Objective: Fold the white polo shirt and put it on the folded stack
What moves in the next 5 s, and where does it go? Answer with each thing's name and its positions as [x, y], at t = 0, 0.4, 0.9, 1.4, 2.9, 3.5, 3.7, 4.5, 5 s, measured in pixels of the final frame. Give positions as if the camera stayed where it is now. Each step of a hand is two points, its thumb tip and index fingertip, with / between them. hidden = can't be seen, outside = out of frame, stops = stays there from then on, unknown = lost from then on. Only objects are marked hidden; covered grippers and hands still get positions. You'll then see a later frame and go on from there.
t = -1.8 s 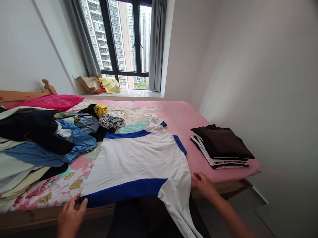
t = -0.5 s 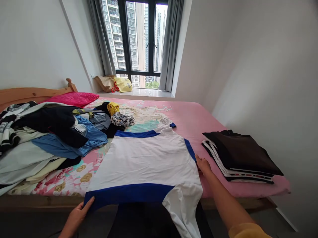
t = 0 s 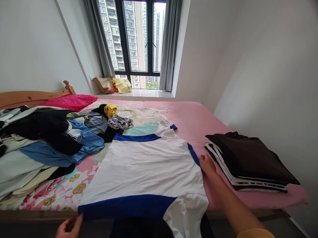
white polo shirt with blue trim: [149, 172] [151, 171] [152, 169] [147, 168] [149, 165] [150, 168] [147, 168] [150, 172] [150, 178]
left hand: [82, 214]/[78, 217] [107, 181]/[105, 175] [109, 180]/[106, 174] [115, 177]/[115, 172] [126, 146]/[125, 141] [109, 180]/[106, 171] [107, 181]/[104, 171] [86, 207]/[81, 206] [82, 229]/[86, 224]

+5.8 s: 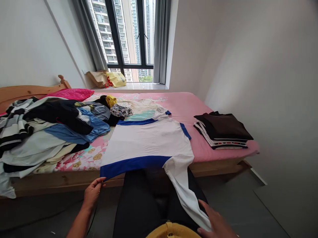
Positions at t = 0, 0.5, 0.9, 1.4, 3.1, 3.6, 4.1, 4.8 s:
white polo shirt with blue trim: [148, 142] [148, 142] [148, 141] [148, 139] [151, 132] [150, 133] [151, 132] [153, 132]
left hand: [104, 181]/[104, 178] [106, 181]/[105, 173] [104, 178]/[104, 171] [101, 173]/[102, 170] [110, 147]/[107, 149] [111, 147]/[109, 144] [110, 144]/[110, 141] [144, 132]/[143, 135]
right hand: [204, 226]/[200, 201] [204, 207]/[186, 189] [188, 197]/[182, 189] [195, 177]/[188, 171] [187, 144]/[185, 142] [186, 146]/[186, 146] [186, 142]/[186, 144] [187, 143]/[186, 143]

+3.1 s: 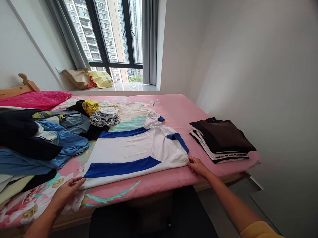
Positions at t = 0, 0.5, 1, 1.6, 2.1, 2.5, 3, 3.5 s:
white polo shirt with blue trim: [143, 149] [142, 151] [144, 149] [145, 147] [141, 146] [142, 148] [140, 141] [152, 140]
left hand: [87, 176]/[84, 177] [88, 177]/[87, 171] [88, 172]/[88, 166] [134, 151]/[133, 154] [153, 134]/[152, 138] [157, 136]/[153, 140] [172, 136]/[175, 129] [158, 95]/[158, 96]
right hand: [188, 163]/[185, 159] [187, 165]/[186, 163] [186, 159]/[187, 161] [187, 161]/[186, 160] [189, 159]/[187, 155] [188, 155]/[187, 156] stops

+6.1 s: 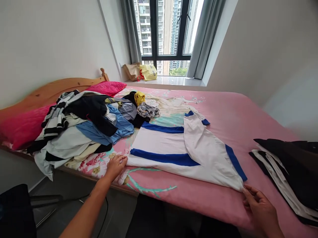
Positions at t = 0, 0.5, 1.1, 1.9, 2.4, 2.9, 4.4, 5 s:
white polo shirt with blue trim: [179, 148] [180, 149] [178, 148] [180, 159] [181, 159] [179, 158] [181, 157] [182, 161]
left hand: [126, 158]/[127, 157] [135, 148]/[134, 148] [133, 157]/[130, 159] [129, 170]/[123, 173] [130, 165]/[126, 168] [130, 168]/[131, 166] [126, 169]/[123, 165] [128, 170]/[121, 171]
right hand: [243, 188]/[245, 185] [238, 187]/[240, 182] [236, 185]/[239, 181] [250, 205]/[250, 204] [193, 172]/[187, 170] [185, 171]/[182, 169] [259, 209]/[257, 207] [248, 205]/[256, 216]

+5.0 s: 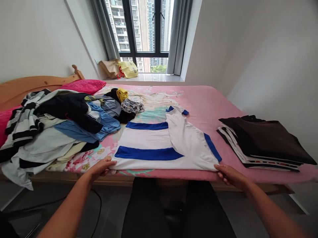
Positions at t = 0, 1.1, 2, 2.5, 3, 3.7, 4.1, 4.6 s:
white polo shirt with blue trim: [165, 143] [165, 145] [165, 142] [168, 136] [169, 137] [172, 142] [167, 145] [167, 145]
left hand: [118, 160]/[111, 163] [127, 159]/[132, 157] [158, 136]/[158, 135] unknown
right hand: [214, 165]/[219, 171] [209, 159]/[209, 160] [177, 152]/[171, 145] [175, 150]/[172, 144] [176, 150]/[172, 143] [175, 153]/[174, 142] stops

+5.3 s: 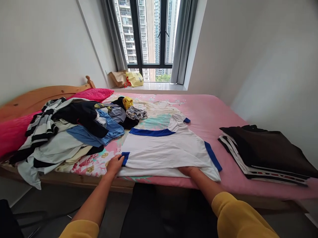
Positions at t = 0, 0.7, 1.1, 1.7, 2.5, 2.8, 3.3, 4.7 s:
left hand: [124, 156]/[124, 156] [121, 158]/[122, 157] [122, 157]/[122, 157] [121, 155]/[121, 155] [117, 159]/[118, 154] [136, 163]/[142, 160] [141, 167]/[140, 158] unknown
right hand: [175, 162]/[176, 151] [191, 175]/[191, 167] [205, 172]/[201, 166] [204, 173]/[202, 173] [203, 174]/[199, 172] [172, 168]/[166, 164] [171, 161]/[171, 152] [221, 166]/[224, 165]

